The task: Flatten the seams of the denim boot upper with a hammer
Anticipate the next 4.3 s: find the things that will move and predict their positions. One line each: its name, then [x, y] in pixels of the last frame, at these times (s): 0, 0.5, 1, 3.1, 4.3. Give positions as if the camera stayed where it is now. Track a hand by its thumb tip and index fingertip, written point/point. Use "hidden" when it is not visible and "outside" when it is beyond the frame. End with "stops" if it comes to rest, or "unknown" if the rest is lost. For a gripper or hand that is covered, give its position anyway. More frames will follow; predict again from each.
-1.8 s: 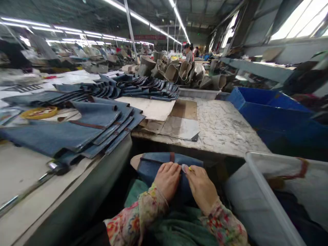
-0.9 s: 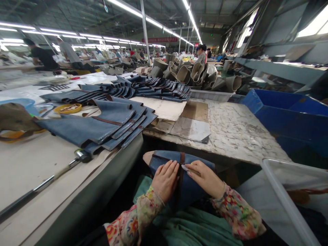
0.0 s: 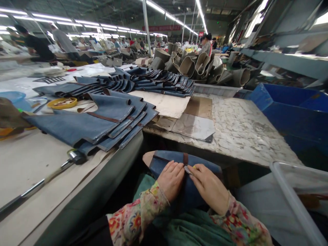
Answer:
mallet hammer with black grip: [41, 183] [41, 183] [41, 183] hidden [174, 189]
small seam scraper tool: [190, 171] [194, 168] [179, 166] [211, 184] [213, 189]
left hand: [181, 176]/[187, 170] [177, 174]/[182, 168] [171, 173]/[176, 165] unknown
right hand: [192, 174]/[186, 168] [197, 174]/[191, 166] [182, 171]/[175, 168] [213, 198]/[208, 182] [217, 202]/[211, 186]

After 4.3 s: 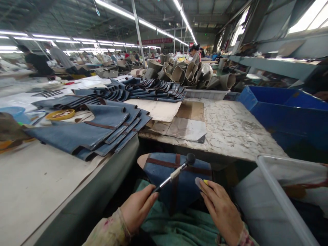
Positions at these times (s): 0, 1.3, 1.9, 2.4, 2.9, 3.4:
mallet hammer with black grip: [164, 184] [136, 181] [80, 194] [3, 212] stops
small seam scraper tool: [201, 183] [202, 184] [203, 178] [205, 177] [195, 194] [197, 194]
left hand: [157, 194]/[157, 198] [133, 194]/[137, 193] unknown
right hand: [204, 195]/[199, 181] [205, 199]/[200, 183] [196, 187]/[209, 164] [195, 190]/[210, 162] [196, 195]/[200, 173] [197, 194]/[203, 173]

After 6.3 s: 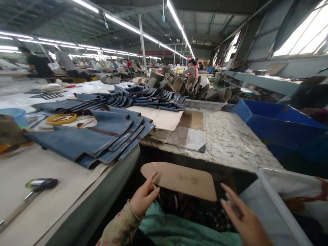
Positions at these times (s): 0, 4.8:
left hand: [160, 187]/[156, 172] [191, 156]/[205, 154]

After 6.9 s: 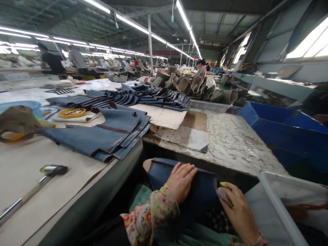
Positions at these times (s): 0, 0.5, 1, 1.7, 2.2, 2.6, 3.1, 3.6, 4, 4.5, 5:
blue denim boot upper with brown seams: [182, 186] [180, 181] [181, 180] [181, 178] [182, 180] [182, 183] [182, 184] [181, 182] [180, 183] stops
small seam scraper tool: [224, 194] [224, 204] [223, 184] [217, 185] [197, 178] [190, 176] [190, 178] [185, 176] [183, 173] [184, 170] [187, 173]
left hand: [190, 182]/[199, 171] [195, 191]/[204, 182] [208, 190]/[210, 181] [207, 191]/[208, 182] [189, 182]/[192, 177] [178, 184]/[182, 175] [178, 179]/[180, 175] [178, 182]/[181, 177] [177, 180]/[180, 177] [179, 181]/[181, 177] [172, 178]/[175, 170]
right hand: [220, 197]/[217, 191] [221, 206]/[218, 197] [217, 182]/[213, 177] [221, 196]/[217, 184] [198, 185]/[193, 177] [192, 183]/[187, 175] [190, 180]/[185, 178] [187, 180]/[182, 175] [186, 178]/[180, 172] [186, 175]/[181, 169] [193, 179]/[187, 173]

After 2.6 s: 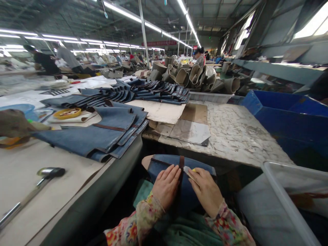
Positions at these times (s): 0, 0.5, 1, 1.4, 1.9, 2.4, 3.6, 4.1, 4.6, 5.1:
mallet hammer with black grip: [18, 207] [18, 207] [18, 207] [18, 207] [18, 207] [18, 207] [18, 207] [66, 200] [111, 194] [162, 179]
small seam scraper tool: [190, 172] [189, 174] [185, 171] [183, 169] [183, 165] [187, 169] [169, 167] [194, 179] [197, 183] [198, 185]
left hand: [177, 180]/[181, 170] [177, 175]/[180, 171] [177, 178]/[181, 172] [176, 176]/[180, 173] [179, 177]/[181, 173] [171, 174]/[174, 166] [153, 170]/[154, 162] unknown
right hand: [192, 178]/[187, 170] [190, 176]/[185, 174] [187, 176]/[181, 170] [185, 174]/[180, 168] [186, 170]/[181, 165] [192, 175]/[186, 169] [174, 172]/[167, 167] [197, 190]/[192, 179] [201, 195]/[195, 182] [204, 196]/[197, 183]

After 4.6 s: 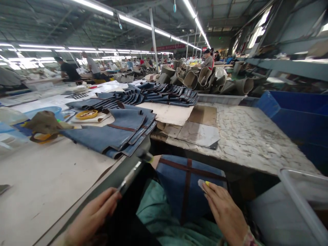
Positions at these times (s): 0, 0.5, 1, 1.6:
mallet hammer with black grip: [125, 184] [167, 177] [185, 184] [197, 184]
blue denim boot upper with brown seams: [188, 186] [188, 183] [189, 180] [189, 176]
small seam scraper tool: [203, 185] [205, 187] [207, 188] [212, 190]
left hand: [130, 196]/[126, 205] [165, 184]/[165, 191] [182, 187]/[179, 195] [194, 188]/[190, 191]
right hand: [208, 197]/[202, 184] [211, 199]/[204, 185] [213, 199]/[205, 185] [218, 202]/[210, 189]

